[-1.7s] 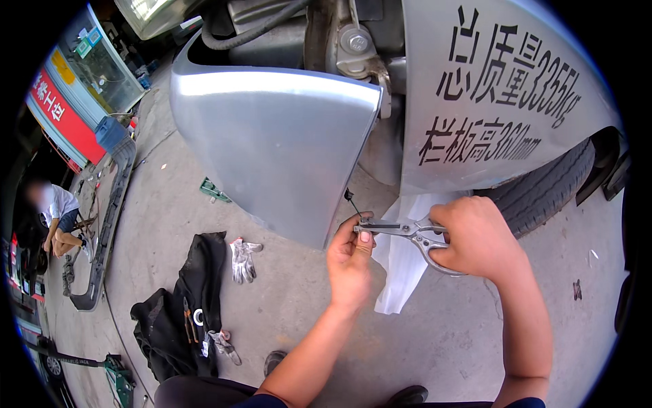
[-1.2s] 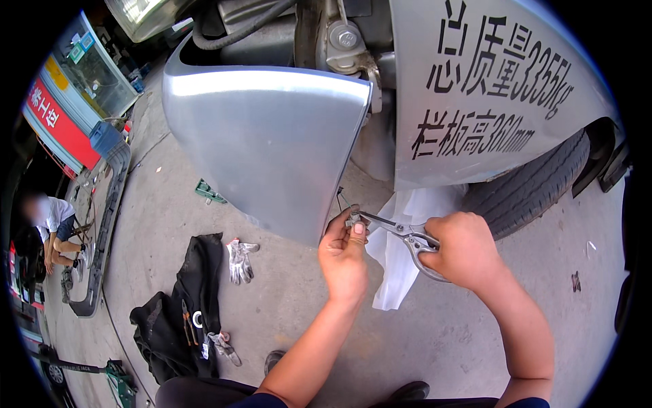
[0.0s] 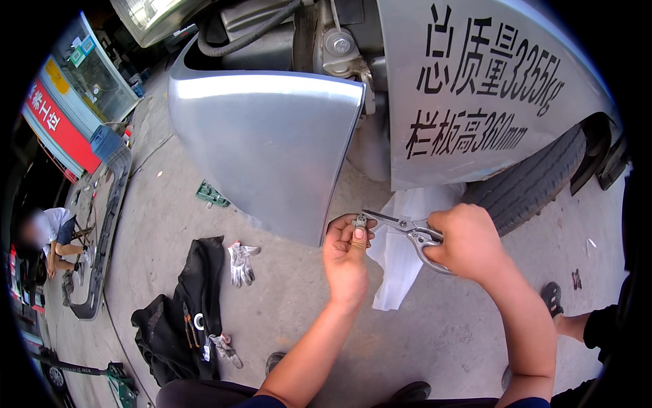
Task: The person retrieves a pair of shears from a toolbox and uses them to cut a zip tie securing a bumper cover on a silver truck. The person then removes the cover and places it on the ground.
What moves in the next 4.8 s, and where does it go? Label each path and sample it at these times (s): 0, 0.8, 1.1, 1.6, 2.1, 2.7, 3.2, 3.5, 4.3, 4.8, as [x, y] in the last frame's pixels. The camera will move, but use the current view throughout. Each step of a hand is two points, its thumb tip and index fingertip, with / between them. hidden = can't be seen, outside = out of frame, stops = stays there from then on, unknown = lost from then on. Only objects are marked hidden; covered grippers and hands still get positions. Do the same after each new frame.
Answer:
silver metal shears: [410, 227] [399, 251] [377, 243] [378, 225] [392, 237] [429, 227] [452, 213] [445, 216] [378, 238] [375, 241]
small gray wire connector: [360, 221] [394, 288] [394, 288] [394, 288] [394, 288] hidden hidden hidden hidden hidden
left hand: [361, 229]/[359, 219] [324, 243]/[324, 231] [307, 218]/[320, 193] [296, 222]/[301, 211] [334, 216]/[360, 193] [349, 220]/[354, 211] [338, 220]/[350, 203] [342, 214]/[358, 206] [355, 219]/[361, 210] [357, 220]/[361, 212]
right hand: [432, 248]/[446, 239] [411, 259]/[420, 252] [388, 252]/[397, 245] [382, 241]/[393, 236] [390, 261]/[399, 248] [374, 226]/[404, 209] [381, 210]/[411, 202] [380, 220]/[409, 208] [349, 251]/[386, 239] [351, 247]/[382, 244]

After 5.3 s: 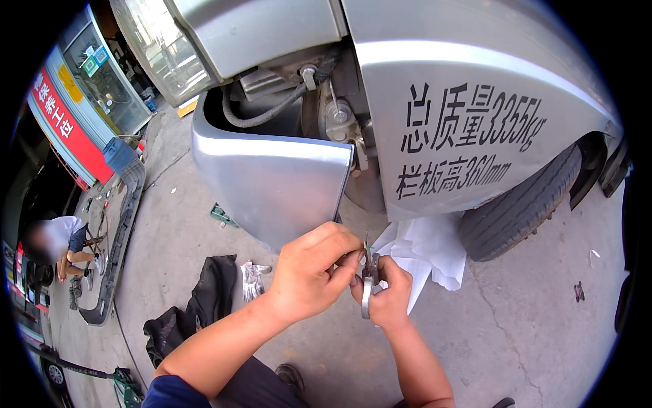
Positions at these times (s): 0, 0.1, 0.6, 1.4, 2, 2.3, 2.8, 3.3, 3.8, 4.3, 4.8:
silver metal shears: [369, 271] [368, 273] [361, 273] [390, 265] [369, 264] [366, 266] [369, 269] [376, 266] [368, 271] [364, 269] [383, 268]
left hand: [351, 253]/[356, 247] [350, 252]/[356, 246] [360, 261]/[354, 253] [364, 251]/[360, 238] [346, 242]/[351, 237] [347, 241]/[351, 236] [355, 244]/[357, 237] [353, 251]/[356, 243] [363, 257]/[358, 245] [367, 255]/[351, 247] [374, 274]/[356, 244]
right hand: [351, 277]/[374, 278] [350, 277]/[373, 280] [340, 281]/[355, 283] [364, 272]/[367, 266] [355, 269]/[376, 272] [355, 269]/[378, 275] [352, 275]/[375, 279] [364, 267]/[386, 268] [352, 274]/[368, 276] [343, 274]/[351, 276] [365, 267]/[376, 268]

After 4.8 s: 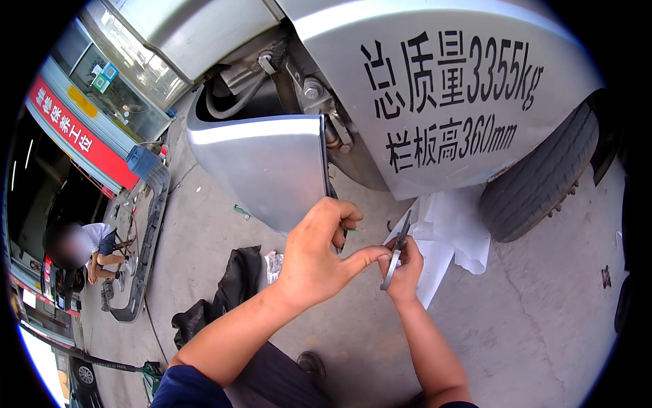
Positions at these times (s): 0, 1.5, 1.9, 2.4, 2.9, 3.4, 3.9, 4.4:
silver metal shears: [396, 249] [390, 227] [352, 213] [338, 203] [334, 198] [334, 198] [333, 196] [336, 200]
left hand: [377, 252]/[354, 221] [309, 165]/[311, 157] [310, 174]/[303, 172] [311, 177]/[288, 174] [304, 178]/[303, 173] [308, 177]/[295, 169] [299, 178]/[297, 173] [310, 171]/[303, 163]
right hand: [377, 248]/[390, 249] [386, 238]/[396, 235] [354, 228]/[358, 219] [342, 216]/[342, 211] [342, 209]/[338, 198] [338, 210]/[333, 199] [338, 206]/[334, 187] [338, 211]/[337, 197]

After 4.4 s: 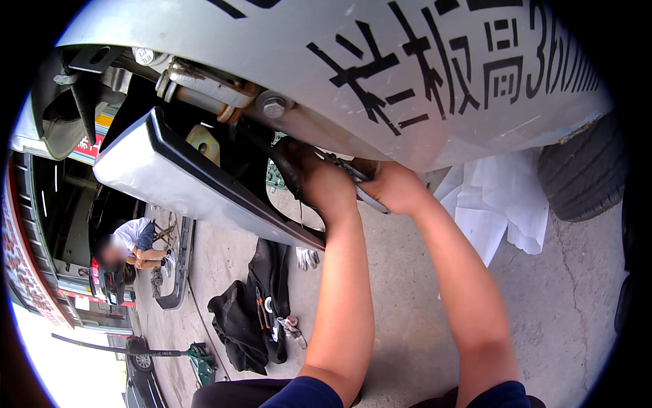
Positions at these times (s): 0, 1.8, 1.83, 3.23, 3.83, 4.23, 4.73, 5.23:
silver metal shears: [350, 170] [370, 180] [368, 180] [358, 174] [360, 174] stops
left hand: [302, 139]/[296, 129] [311, 146]/[291, 132] [311, 147]/[291, 133] [306, 146]/[307, 142] [311, 144]/[306, 137] [305, 142]/[306, 135] [307, 149]/[315, 146] [310, 150]/[314, 144]
right hand: [353, 185]/[354, 165] [368, 200]/[370, 199] [368, 202]/[370, 200] [362, 192]/[375, 191] [362, 194]/[370, 193] [357, 180]/[365, 193] [377, 200]/[384, 198] [371, 198]/[378, 190]

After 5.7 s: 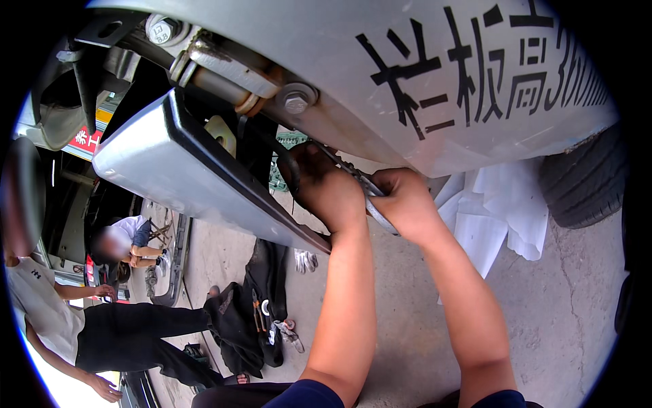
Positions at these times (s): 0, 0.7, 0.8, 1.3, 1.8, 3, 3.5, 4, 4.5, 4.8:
silver metal shears: [360, 180] [356, 186] [374, 176] [434, 210] [445, 232] stops
left hand: [311, 149]/[312, 146] [303, 152]/[308, 152] [305, 154]/[309, 153] [311, 149]/[308, 143] [319, 152]/[321, 142] [315, 161]/[305, 149] [305, 168]/[303, 152] [303, 171]/[296, 153] [309, 166]/[312, 155] [313, 163]/[316, 153]
right hand: [368, 201]/[374, 198] [356, 200]/[358, 206] [358, 191]/[359, 200] [434, 224]/[444, 218] [412, 207]/[406, 201] [348, 168]/[343, 161] [343, 165]/[340, 152] [326, 160]/[326, 148] [324, 158]/[322, 145] [320, 156]/[318, 145]

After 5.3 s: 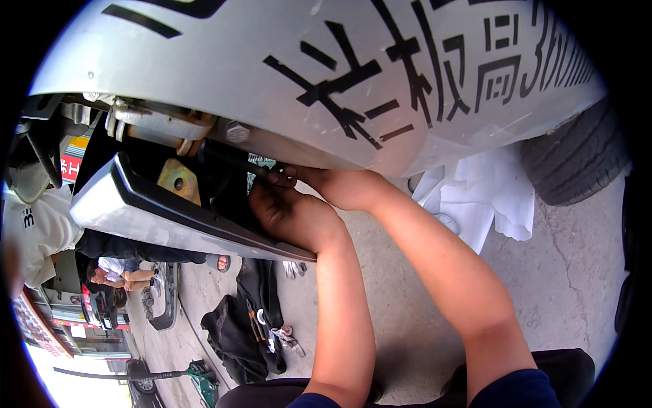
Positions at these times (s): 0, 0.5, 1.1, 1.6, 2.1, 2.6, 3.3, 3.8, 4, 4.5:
left hand: [272, 176]/[272, 170] [279, 179]/[272, 168] [274, 178]/[277, 174] [282, 183]/[275, 172] [303, 183]/[306, 176] [330, 174]/[332, 169] [327, 172]/[334, 169] [326, 170]/[332, 167] [345, 168]/[334, 162] [342, 166]/[332, 159]
right hand: [288, 170]/[287, 161] [294, 171]/[293, 154] [291, 167]/[283, 153] [293, 179]/[282, 162] [302, 169]/[296, 156] [330, 183]/[327, 154] [321, 166]/[322, 155] [334, 175]/[333, 149] [331, 159]/[325, 156] [336, 173]/[334, 146]

